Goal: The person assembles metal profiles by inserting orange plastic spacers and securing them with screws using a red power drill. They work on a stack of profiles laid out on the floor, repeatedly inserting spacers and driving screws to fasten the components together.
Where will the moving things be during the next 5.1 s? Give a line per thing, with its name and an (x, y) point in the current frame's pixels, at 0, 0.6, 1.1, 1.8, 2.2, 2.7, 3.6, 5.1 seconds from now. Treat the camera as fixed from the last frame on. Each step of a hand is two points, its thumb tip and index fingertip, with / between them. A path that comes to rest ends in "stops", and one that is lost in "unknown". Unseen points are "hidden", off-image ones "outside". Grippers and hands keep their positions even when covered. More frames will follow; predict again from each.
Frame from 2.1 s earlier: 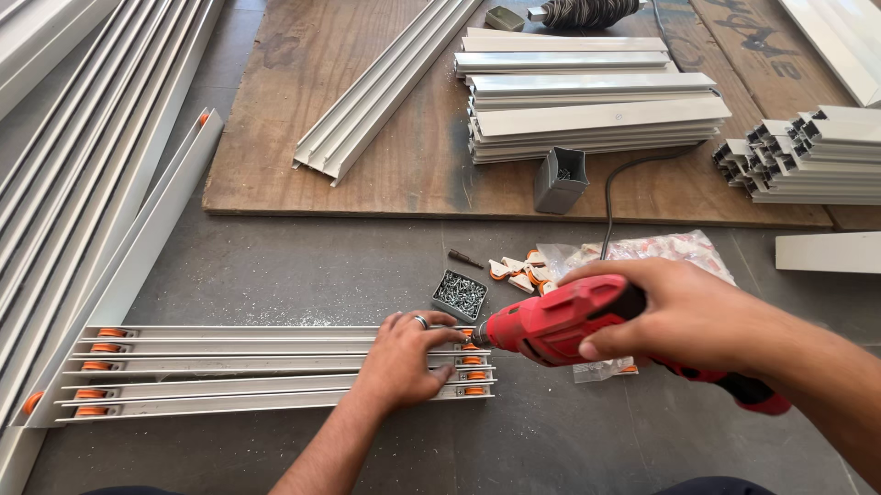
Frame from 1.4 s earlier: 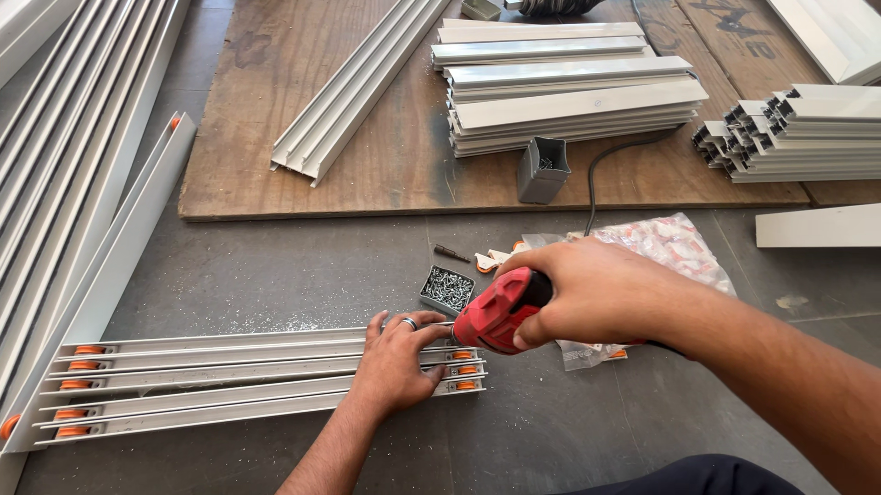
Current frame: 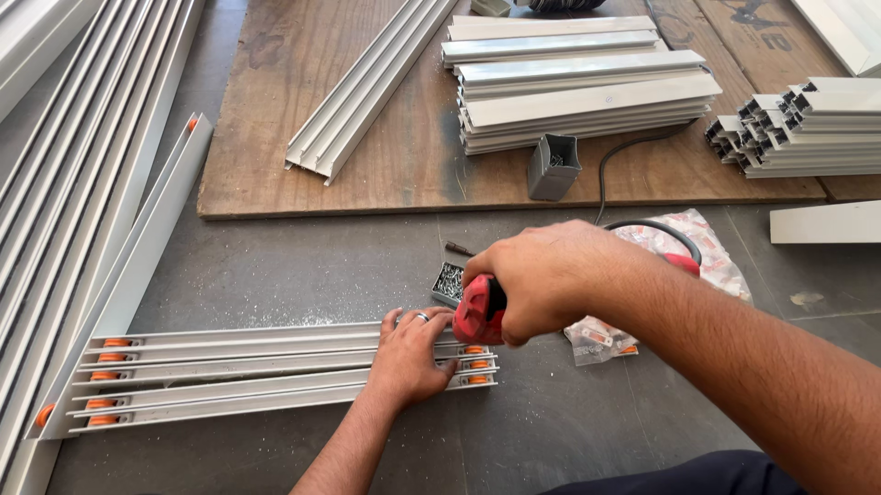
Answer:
red power drill: (483, 308) (483, 308) (483, 312) (520, 305) (601, 288) (593, 307) (559, 330) (529, 273)
left hand: (454, 365)/(451, 317) (455, 364)/(451, 318) (456, 364)/(451, 319) (454, 367)/(456, 325) (456, 299)/(448, 285) (462, 290)/(449, 287) (401, 279)/(410, 282) (457, 351)/(461, 311)
right hand: (529, 345)/(478, 293) (532, 347)/(477, 293) (531, 346)/(478, 295) (570, 335)/(509, 287) (612, 305)/(608, 274) (600, 314)/(591, 304) (581, 347)/(559, 318) (536, 307)/(526, 251)

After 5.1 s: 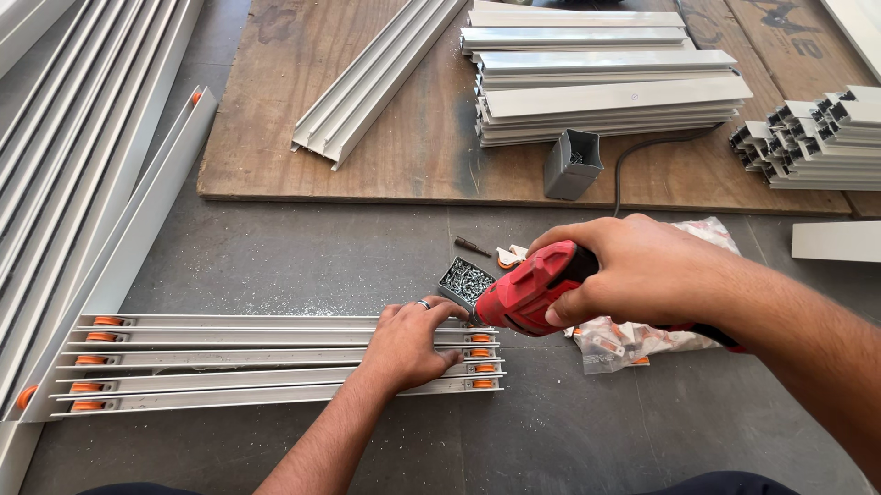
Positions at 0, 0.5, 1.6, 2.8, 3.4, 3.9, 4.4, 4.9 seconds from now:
red power drill: (540, 287) (527, 289) (495, 297) (484, 302) (488, 298) (492, 305) (486, 315) (482, 317)
left hand: (458, 360)/(464, 317) (459, 360)/(459, 315) (466, 399)/(449, 309) stops
right hand: (546, 326)/(537, 263) (541, 329)/(526, 260) (538, 335)/(482, 275) (527, 335)/(482, 281) (532, 333)/(481, 276) (535, 341)/(488, 288) (531, 352)/(492, 292) (521, 352)/(488, 296)

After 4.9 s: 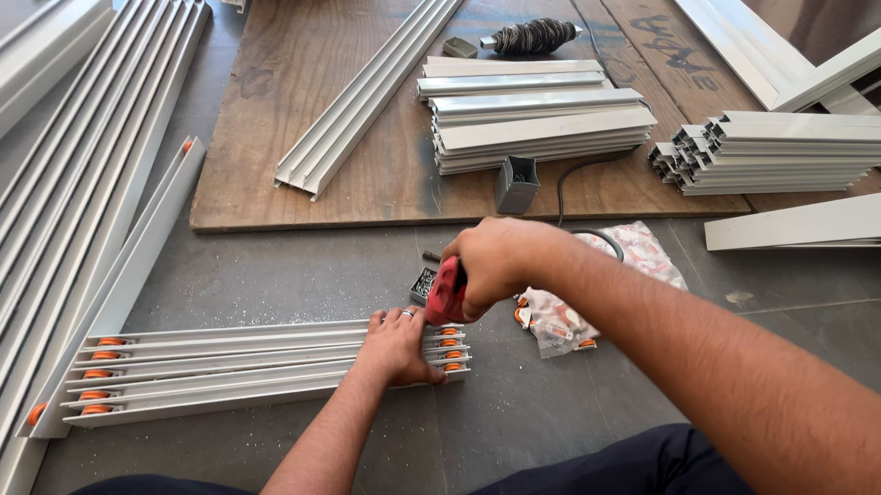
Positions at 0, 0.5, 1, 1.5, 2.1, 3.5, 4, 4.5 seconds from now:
red power drill: (447, 290) (470, 288) (568, 313) (534, 350) (549, 352) stops
bunch of metal profiles with orange rollers: (271, 367) (278, 363) (285, 361) (284, 356) (299, 358) (165, 268) (152, 254) (295, 105)
gray square metal container: (516, 184) (516, 184) (516, 184) (516, 184) (516, 184) (516, 184) (516, 184) (494, 155)
left hand: (442, 384)/(423, 311) (446, 388)/(431, 303) (396, 392)/(408, 313) (375, 384)/(404, 307) (257, 400)/(286, 320) (159, 323)/(95, 328) (139, 347)/(45, 315) (383, 202)/(364, 148)
right hand: (480, 318)/(453, 280) (521, 318)/(467, 280) (579, 365)/(580, 303) (567, 418)/(534, 359) (436, 408)/(423, 326) (144, 385)/(209, 315) (355, 264)/(355, 240) (505, 171)/(526, 156)

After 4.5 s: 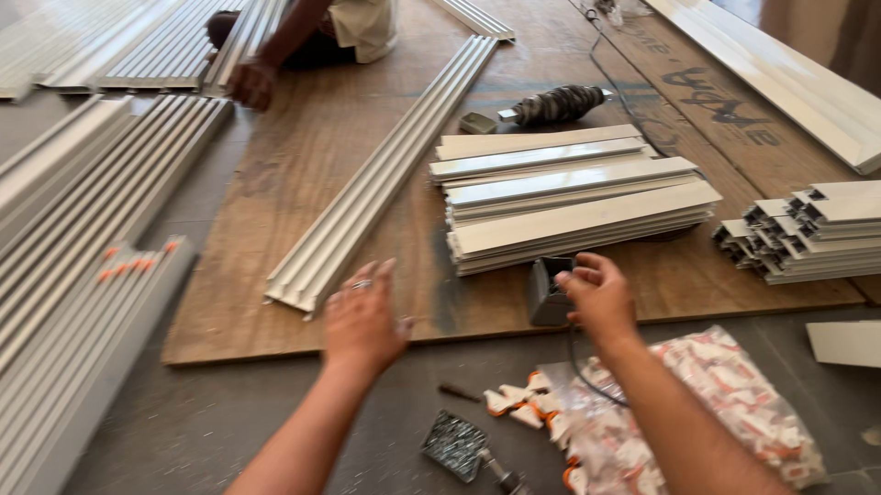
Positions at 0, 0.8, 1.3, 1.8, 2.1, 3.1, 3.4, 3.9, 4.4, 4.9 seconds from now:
bunch of white metal profiles: (585, 226) (593, 218) (616, 237) (595, 259) (553, 301) outside outside outside outside outside
gray square metal container: (555, 292) (715, 319) stops
left hand: (410, 324)/(387, 260) (471, 227)/(448, 248) (504, 239)/(503, 252) (486, 272)/(485, 292) (446, 336)/(445, 346) outside outside outside/(346, 484) outside/(366, 488) outside/(368, 493)
right hand: (557, 277)/(582, 255) (615, 279)/(655, 232) (574, 293)/(587, 290) (602, 277)/(594, 299) (593, 264)/(561, 284) outside outside outside outside outside

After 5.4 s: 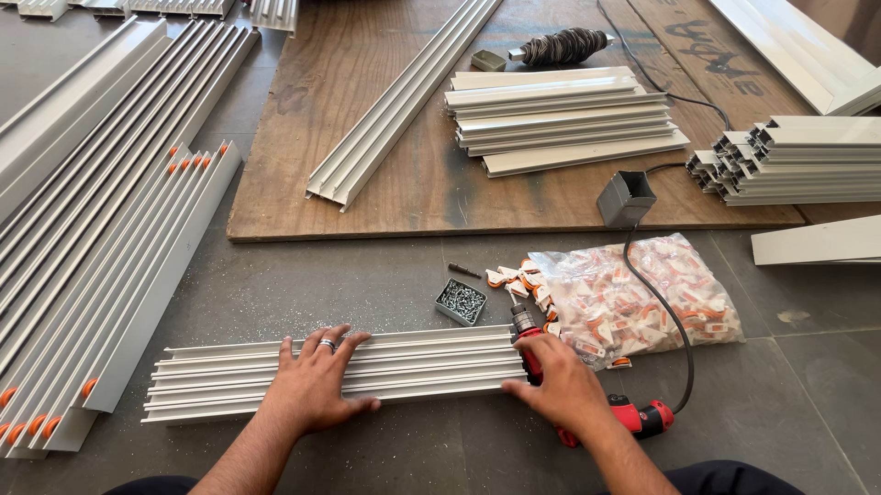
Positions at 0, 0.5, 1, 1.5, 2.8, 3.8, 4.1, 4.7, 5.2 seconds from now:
bunch of white metal profiles: (339, 373) (340, 371) (339, 372) (341, 369) (312, 398) (327, 373) (322, 369) (319, 370) (306, 368)
orange and white roller spacer: hidden hidden hidden hidden hidden hidden hidden (506, 270) (519, 251)
left hand: (375, 407)/(363, 336) (373, 413)/(368, 340) (348, 341)/(341, 328) (347, 336)/(343, 330) (381, 441)/(388, 366) (380, 417)/(387, 331) (370, 403)/(385, 325) (364, 405)/(381, 329) (391, 421)/(386, 327)
right hand: (506, 387)/(519, 341) (506, 397)/(508, 337) (504, 377)/(517, 332) (503, 398)/(507, 341) (493, 373)/(491, 391) (479, 402)/(509, 328) (478, 358)/(515, 321) (512, 294)/(509, 271) (524, 258)/(530, 256)

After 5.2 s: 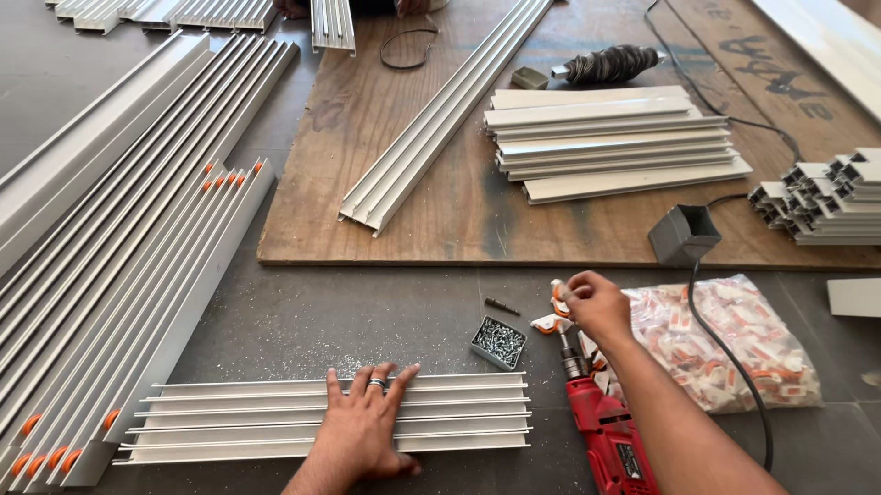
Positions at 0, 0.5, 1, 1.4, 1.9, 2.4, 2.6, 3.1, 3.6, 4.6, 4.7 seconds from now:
orange and white roller spacer: (562, 292) (550, 384) (527, 387) (486, 391) stops
orange and white roller spacer: hidden hidden hidden (551, 320) (560, 293) (536, 369) (532, 376) (498, 374) stops
orange and white roller spacer: hidden hidden hidden hidden hidden (570, 413) (566, 415) (556, 419) (536, 401) (493, 399) (493, 399)
left hand: (414, 475)/(412, 366) (423, 459)/(428, 361) (423, 459)/(425, 363) (419, 462)/(424, 367) (421, 463)/(425, 367) (418, 461)/(422, 364) stops
right hand: (562, 293)/(568, 289) (567, 388)/(560, 382) (540, 384)/(534, 387) (569, 328)/(570, 322) (553, 298)/(552, 288) (548, 361)/(541, 363) (544, 369)/(540, 368) (552, 394)/(535, 372) (536, 387)/(537, 389) (559, 297)/(555, 275) (564, 302)/(557, 284)

